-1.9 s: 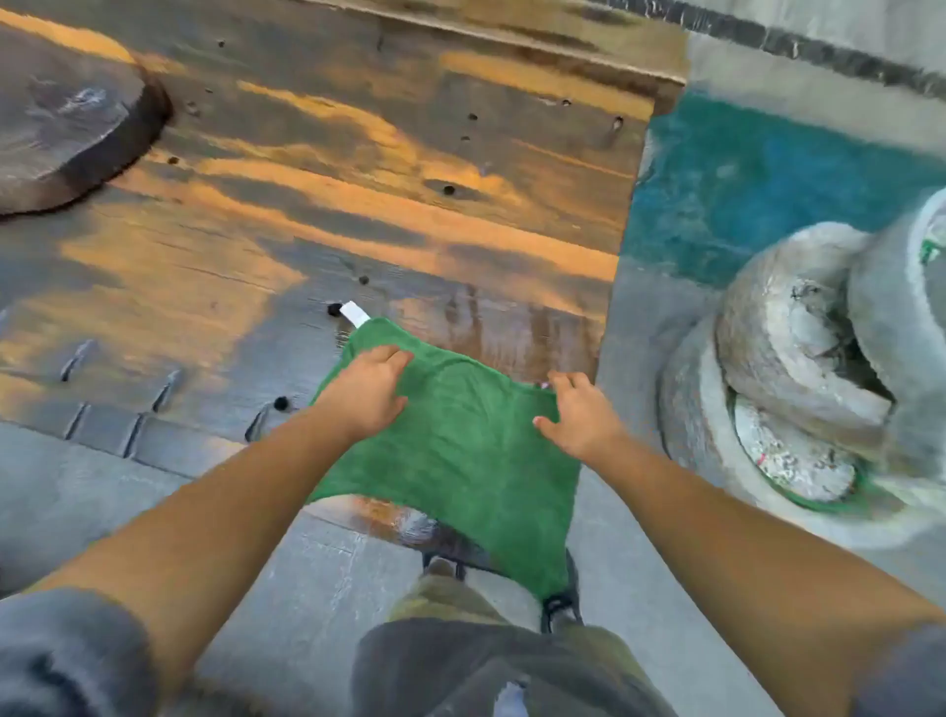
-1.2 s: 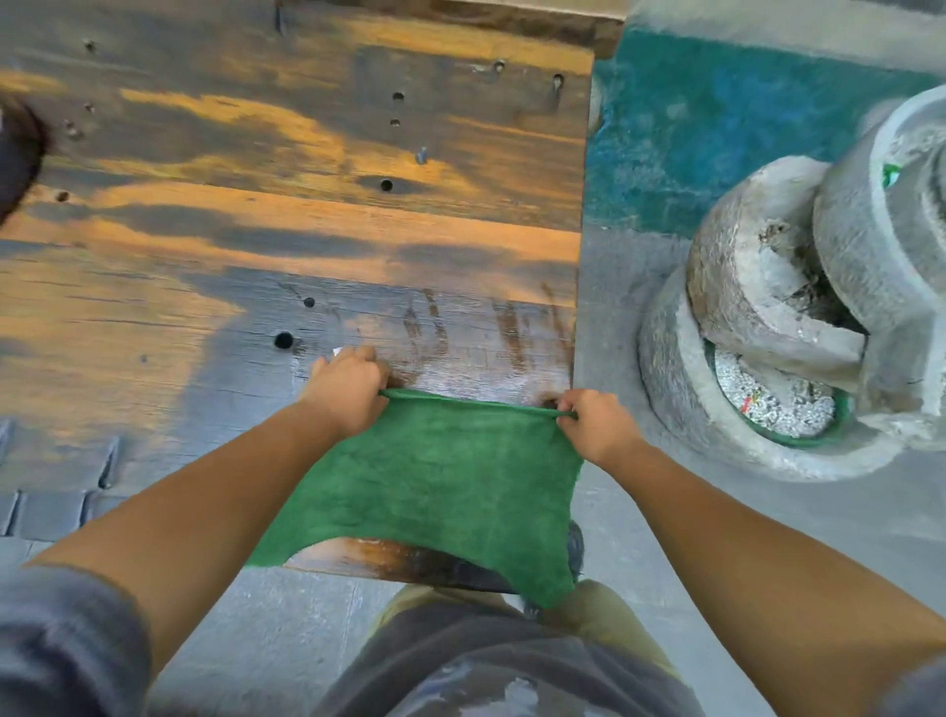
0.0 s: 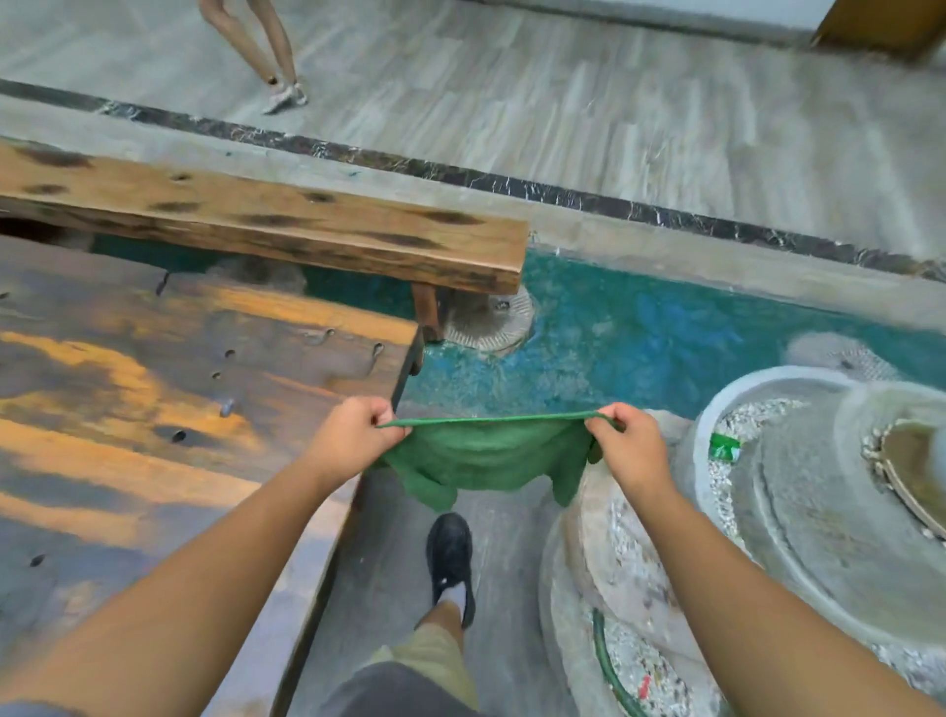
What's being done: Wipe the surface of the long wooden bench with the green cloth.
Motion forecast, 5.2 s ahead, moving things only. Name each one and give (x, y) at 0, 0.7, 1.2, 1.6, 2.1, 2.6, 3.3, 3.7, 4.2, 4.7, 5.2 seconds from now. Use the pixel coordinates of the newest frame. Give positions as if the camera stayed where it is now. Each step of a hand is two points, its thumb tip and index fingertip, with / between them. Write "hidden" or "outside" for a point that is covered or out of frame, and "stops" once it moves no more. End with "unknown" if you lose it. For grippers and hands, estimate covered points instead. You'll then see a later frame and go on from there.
green cloth: (491, 452) (532, 237) (542, 165) (518, 156) (543, 179) (501, 242) (493, 249) (477, 245) (438, 246) (384, 240) (322, 230)
left hand: (403, 433)/(378, 435) (476, 222)/(458, 217) (483, 180)/(482, 174) (475, 184)/(477, 183) (532, 214)/(535, 216) (472, 269)/(471, 267) (496, 247)/(479, 263) (461, 244)/(441, 260) (425, 248)/(402, 263) (369, 240)/(345, 251) (305, 229)/(281, 238)
right hand: (591, 423)/(591, 434) (610, 222)/(615, 230) (598, 147)/(598, 140) (558, 139)/(559, 130) (546, 152)/(548, 149) (487, 214)/(491, 213) (490, 243)/(483, 232) (460, 240)/(453, 228) (422, 240)/(412, 225) (367, 232)/(361, 215) (302, 220)/(297, 204)

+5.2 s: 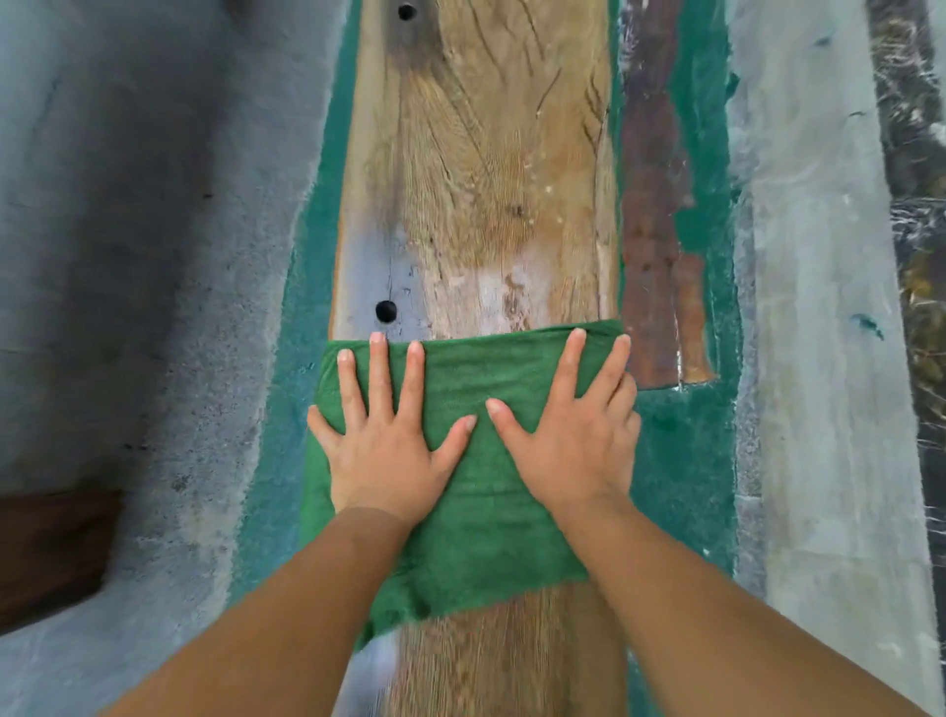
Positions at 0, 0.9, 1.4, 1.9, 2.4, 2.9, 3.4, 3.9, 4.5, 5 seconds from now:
green cloth: (476, 473) (493, 137) outside outside outside outside outside outside outside outside
left hand: (466, 414)/(411, 348) (482, 97)/(441, 49) outside outside outside outside outside outside outside outside
right hand: (495, 392)/(585, 335) (508, 79)/(588, 53) outside outside outside outside outside outside outside outside

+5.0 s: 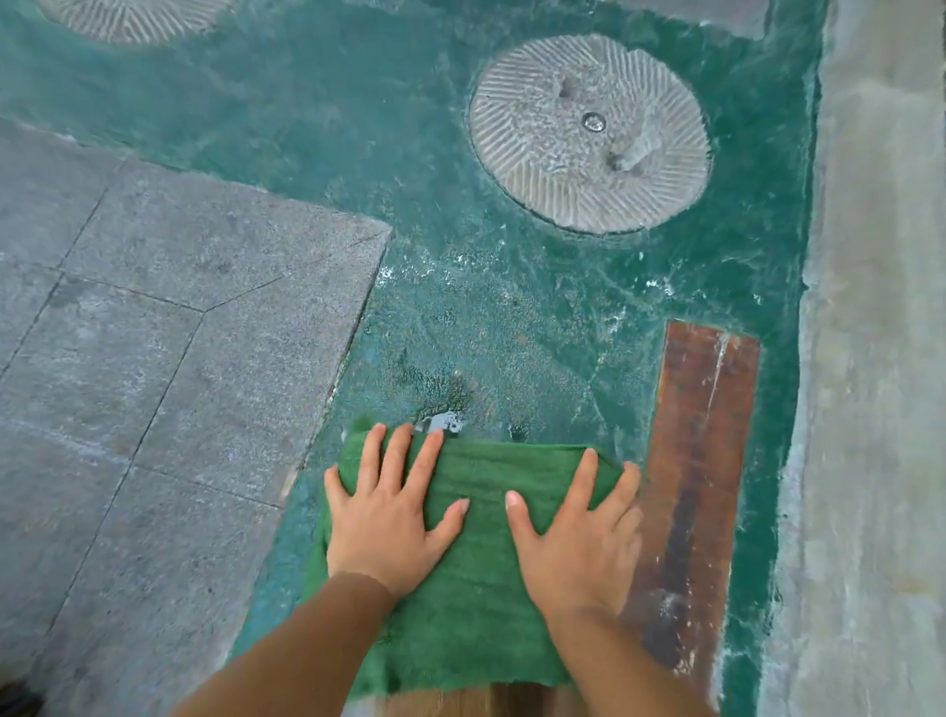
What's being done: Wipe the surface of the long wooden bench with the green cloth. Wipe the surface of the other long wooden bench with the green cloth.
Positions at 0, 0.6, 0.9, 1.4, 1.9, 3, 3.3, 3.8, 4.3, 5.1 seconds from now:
green cloth: (479, 562) (463, 520) (444, 540) (403, 478) outside hidden hidden outside outside outside
left hand: (459, 497)/(429, 434) (403, 439)/(371, 436) (396, 441)/(358, 434) (316, 439)/(313, 464) outside unknown
right hand: (514, 490)/(593, 461) (461, 444)/(489, 439) (437, 459)/(459, 436) (376, 398)/(378, 367) outside unknown

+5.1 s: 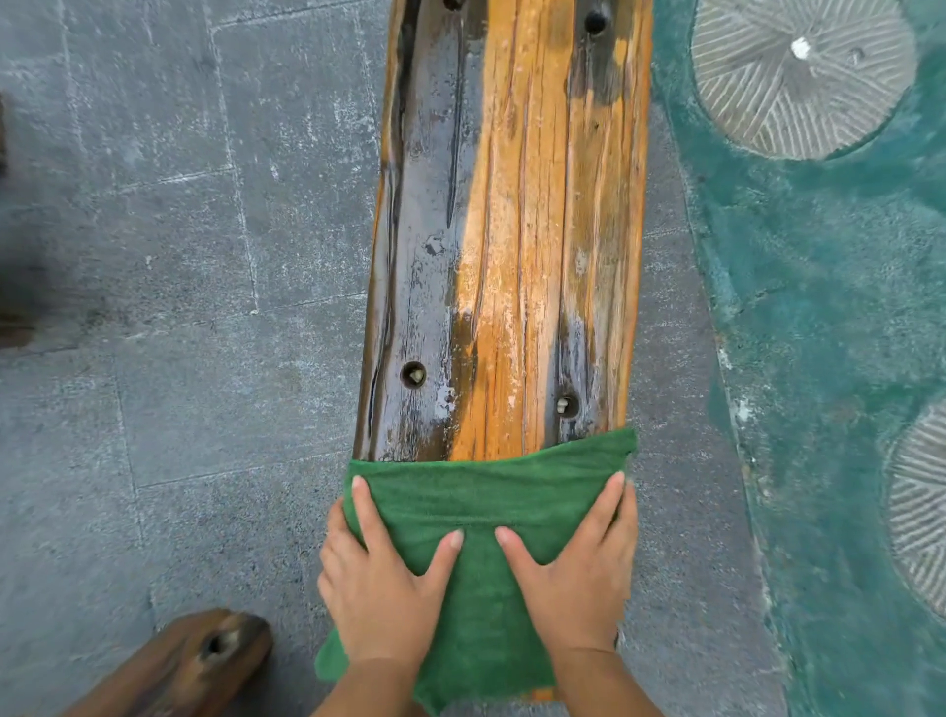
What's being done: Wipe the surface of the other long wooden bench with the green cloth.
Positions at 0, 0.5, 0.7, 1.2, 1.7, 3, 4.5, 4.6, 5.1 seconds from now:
green cloth: (480, 569) (500, 386) (509, 305) (530, 86) outside outside hidden hidden hidden
left hand: (455, 531)/(357, 480) (473, 331)/(377, 287) (483, 250)/(387, 204) (499, 6)/outside outside outside unknown
right hand: (504, 519)/(615, 475) (523, 328)/(643, 282) (534, 248)/(653, 203) outside outside outside unknown

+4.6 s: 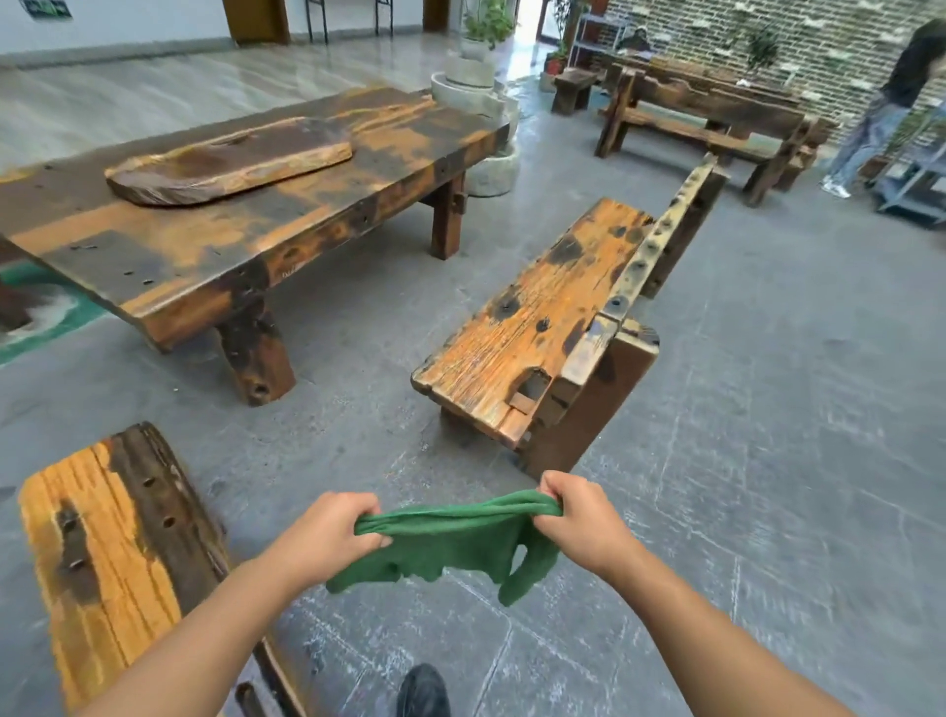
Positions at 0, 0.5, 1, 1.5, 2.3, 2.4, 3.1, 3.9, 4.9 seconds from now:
green cloth: (451, 543) (452, 398) (451, 359) (469, 360) (467, 379) (468, 381) (487, 353) (528, 314) (568, 270)
left hand: (389, 539)/(365, 535) (383, 388)/(377, 377) (393, 342)/(396, 344) (431, 334)/(437, 337) (459, 378)/(450, 359) (460, 381)/(451, 364) (489, 345)/(485, 330) (527, 305)/(522, 292) (568, 262)/(563, 252)
right hand: (547, 520)/(560, 511) (524, 395)/(538, 381) (505, 386)/(507, 375) (519, 381)/(517, 375) (465, 381)/(495, 389) (464, 381)/(495, 390) (499, 348)/(528, 355) (537, 307)/(562, 311) (576, 261)/(597, 266)

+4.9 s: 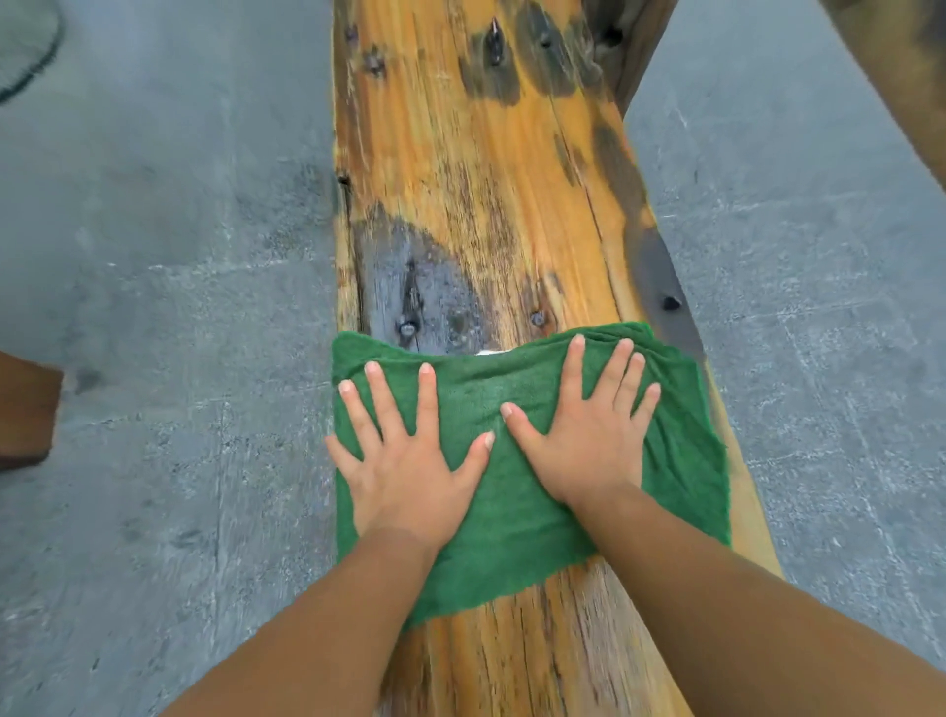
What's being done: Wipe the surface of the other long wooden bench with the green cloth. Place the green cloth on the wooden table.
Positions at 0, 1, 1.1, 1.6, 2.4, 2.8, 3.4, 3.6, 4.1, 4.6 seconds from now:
green cloth: (514, 470) (467, 166) (463, 131) (446, 39) outside outside outside outside outside outside
left hand: (484, 431)/(419, 368) (446, 136)/(394, 101) (439, 100)/(389, 68) (424, 16)/outside outside outside outside outside outside unknown
right hand: (511, 398)/(586, 340) (468, 121)/(523, 89) (462, 86)/(515, 58) outside outside outside outside outside outside outside

